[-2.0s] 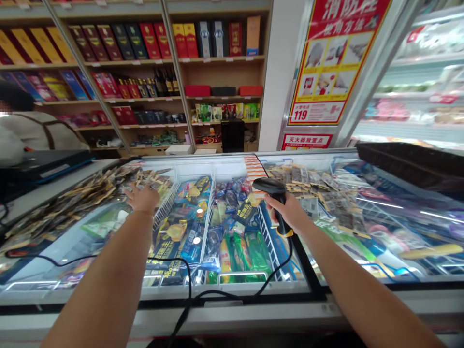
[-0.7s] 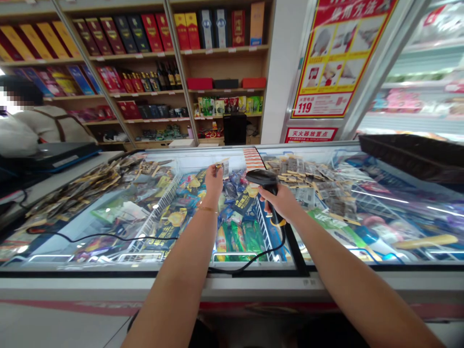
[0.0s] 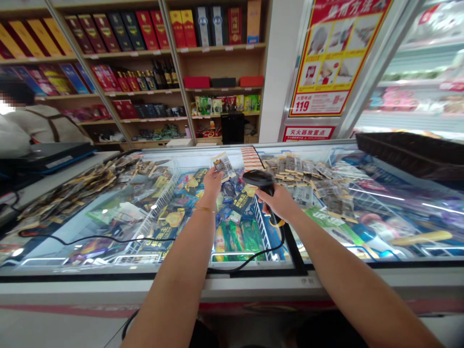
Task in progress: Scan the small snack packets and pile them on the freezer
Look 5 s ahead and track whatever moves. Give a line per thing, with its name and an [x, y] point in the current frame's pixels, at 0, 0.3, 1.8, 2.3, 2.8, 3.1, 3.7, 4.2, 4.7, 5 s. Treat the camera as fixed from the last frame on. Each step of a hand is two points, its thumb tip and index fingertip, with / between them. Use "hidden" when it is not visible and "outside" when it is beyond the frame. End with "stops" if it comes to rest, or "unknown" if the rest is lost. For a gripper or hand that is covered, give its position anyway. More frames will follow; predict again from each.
black corded barcode scanner: [265, 187] [265, 186] [342, 171] [273, 176] [275, 188] [271, 186] stops
small clear snack packet with gold edge: [223, 166] [223, 167] [274, 159] hidden hidden hidden hidden hidden hidden hidden
bunch of small gold snack packets: hidden hidden hidden hidden [151, 160] [156, 168] [147, 188] [146, 191] stops
small clear snack packet with gold edge: hidden hidden hidden hidden hidden hidden hidden hidden [200, 177] [230, 181]
left hand: [225, 172]/[222, 167] [224, 172]/[223, 167] [270, 156]/[267, 151] [176, 169]/[167, 163] [169, 158]/[155, 156] [172, 162]/[159, 165] [180, 185]/[169, 181] [182, 193]/[166, 185] [202, 187]/[197, 174] [221, 190]/[225, 180]
right hand: [254, 192]/[263, 199] [255, 192]/[263, 199] [324, 169]/[331, 174] [259, 176]/[267, 184] [263, 188]/[269, 199] [259, 187]/[266, 197] stops

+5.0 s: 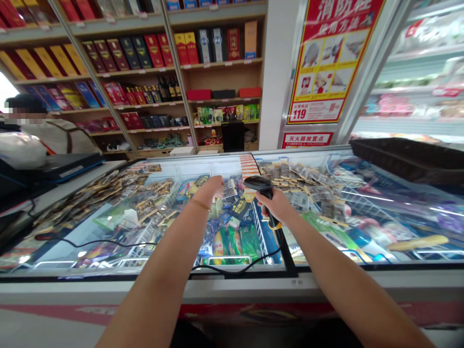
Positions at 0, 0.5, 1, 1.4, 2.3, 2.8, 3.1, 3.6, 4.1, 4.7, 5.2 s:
black corded barcode scanner: [265, 191] [264, 191] [264, 191] [264, 192] [260, 194] [281, 189] [334, 187] [355, 189] [330, 183] [253, 184] [259, 189]
small clear snack packet with gold edge: [228, 188] [227, 180] [225, 178] [226, 182] [222, 176] [235, 182] [259, 187] [291, 203] [287, 210] hidden hidden
left hand: [219, 196]/[223, 187] [223, 190]/[222, 177] [223, 178]/[219, 174] [226, 186]/[220, 175] [221, 179]/[216, 178] [233, 183]/[229, 181] [265, 188]/[256, 182] [297, 203]/[286, 196] [296, 214]/[289, 216] [171, 210]/[168, 209] unknown
right hand: [254, 195]/[260, 200] [255, 195]/[259, 201] [254, 195]/[261, 201] [254, 196]/[261, 203] [252, 201]/[260, 209] [270, 190]/[276, 197] [319, 187]/[324, 194] [338, 190]/[346, 195] [315, 183]/[321, 191] [245, 186]/[249, 192] [248, 192]/[254, 195]

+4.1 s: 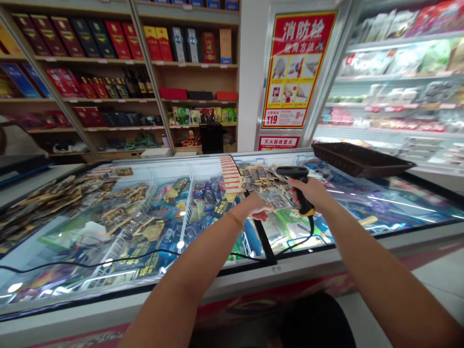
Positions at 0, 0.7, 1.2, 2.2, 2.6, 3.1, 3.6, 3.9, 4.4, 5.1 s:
black corded barcode scanner: [298, 181] [235, 185] [240, 190] [228, 197] [227, 199] [232, 197] [303, 182] [316, 189] [243, 185] [223, 193]
small clear snack packet with gold edge: hidden hidden hidden [190, 188] [192, 188] [192, 189] [259, 187] [270, 186] hidden hidden
left hand: [273, 210]/[267, 213] [147, 218]/[144, 217] unknown
right hand: [287, 182]/[292, 188] [227, 188]/[231, 193] [229, 193]/[236, 195] [222, 206]/[228, 208] [222, 208]/[228, 210] [224, 203]/[230, 205] [293, 183]/[296, 187] [304, 189]/[308, 191] [235, 186]/[238, 190] [214, 197]/[219, 199]

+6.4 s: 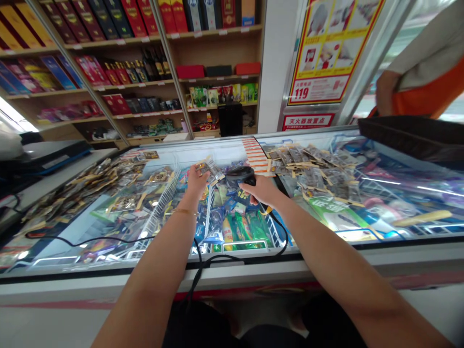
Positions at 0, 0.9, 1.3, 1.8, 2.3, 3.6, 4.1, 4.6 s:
black corded barcode scanner: [245, 179] [281, 164] [346, 161] [311, 158] [241, 172] [254, 172] [254, 172] [248, 177]
small clear snack packet with gold edge: [210, 170] [228, 169] [282, 173] hidden hidden hidden hidden hidden
small clear snack packet with gold edge: hidden hidden hidden hidden [164, 176] [211, 166] [210, 170] [207, 167]
left hand: [210, 173]/[203, 167] [229, 167]/[222, 163] [286, 171]/[274, 166] [234, 166]/[228, 161] [173, 179]/[166, 176] [209, 169]/[206, 164] [211, 175]/[207, 165] [207, 171]/[201, 164]
right hand: [239, 187]/[247, 191] [271, 166]/[277, 171] [329, 161]/[336, 166] [297, 160]/[302, 165] [234, 178]/[241, 182] [243, 176]/[250, 180] [243, 177]/[249, 180] [241, 186]/[249, 188]

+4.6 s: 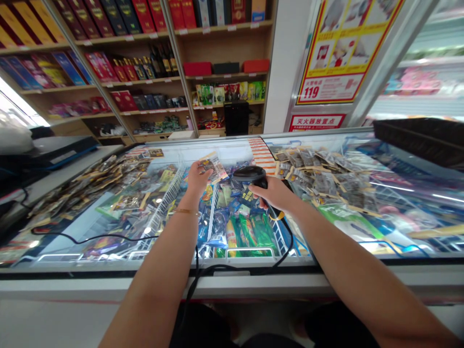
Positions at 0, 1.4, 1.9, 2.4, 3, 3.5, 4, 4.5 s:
black corded barcode scanner: [255, 180] [421, 170] [311, 167] [260, 176] [267, 180] [262, 180] stops
small clear snack packet with gold edge: [212, 167] [327, 150] hidden hidden hidden hidden hidden hidden
small clear snack packet with gold edge: hidden hidden hidden [141, 196] [220, 169] [214, 171] [209, 164] [209, 158]
left hand: [212, 171]/[207, 164] [328, 155]/[325, 139] [211, 173]/[204, 164] [172, 180]/[158, 184] [220, 169]/[217, 168] [214, 167]/[208, 169] [206, 164]/[203, 167] [218, 169]/[210, 167]
right hand: [248, 189]/[257, 192] [395, 169]/[403, 177] [296, 168]/[302, 174] [249, 181]/[257, 186] [254, 183]/[263, 188] [252, 186]/[261, 190] stops

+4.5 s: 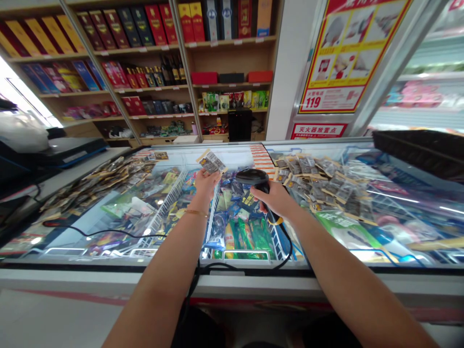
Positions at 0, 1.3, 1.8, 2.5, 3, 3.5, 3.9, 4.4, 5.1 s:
black corded barcode scanner: [259, 184] [365, 163] [407, 171] [276, 167] [275, 177] [274, 177] [270, 177] [268, 177] [259, 180]
small clear snack packet with gold edge: [211, 162] [268, 152] [306, 156] hidden hidden hidden hidden hidden hidden
small clear snack packet with gold edge: hidden hidden hidden hidden [137, 172] [231, 178] [219, 182] [218, 168] [218, 161]
left hand: [220, 173]/[211, 170] [277, 162]/[266, 158] [313, 155]/[303, 149] [189, 173]/[178, 168] [157, 172]/[149, 180] [234, 180]/[231, 181] [218, 188]/[218, 178] [216, 167]/[211, 171] [220, 166]/[211, 165]
right hand: [249, 191]/[258, 196] [349, 163]/[355, 167] [384, 170]/[392, 178] [263, 167]/[267, 171] [263, 175]/[267, 180] [262, 176]/[267, 182] [258, 179]/[264, 182] [256, 179]/[263, 185] [251, 187]/[257, 191]

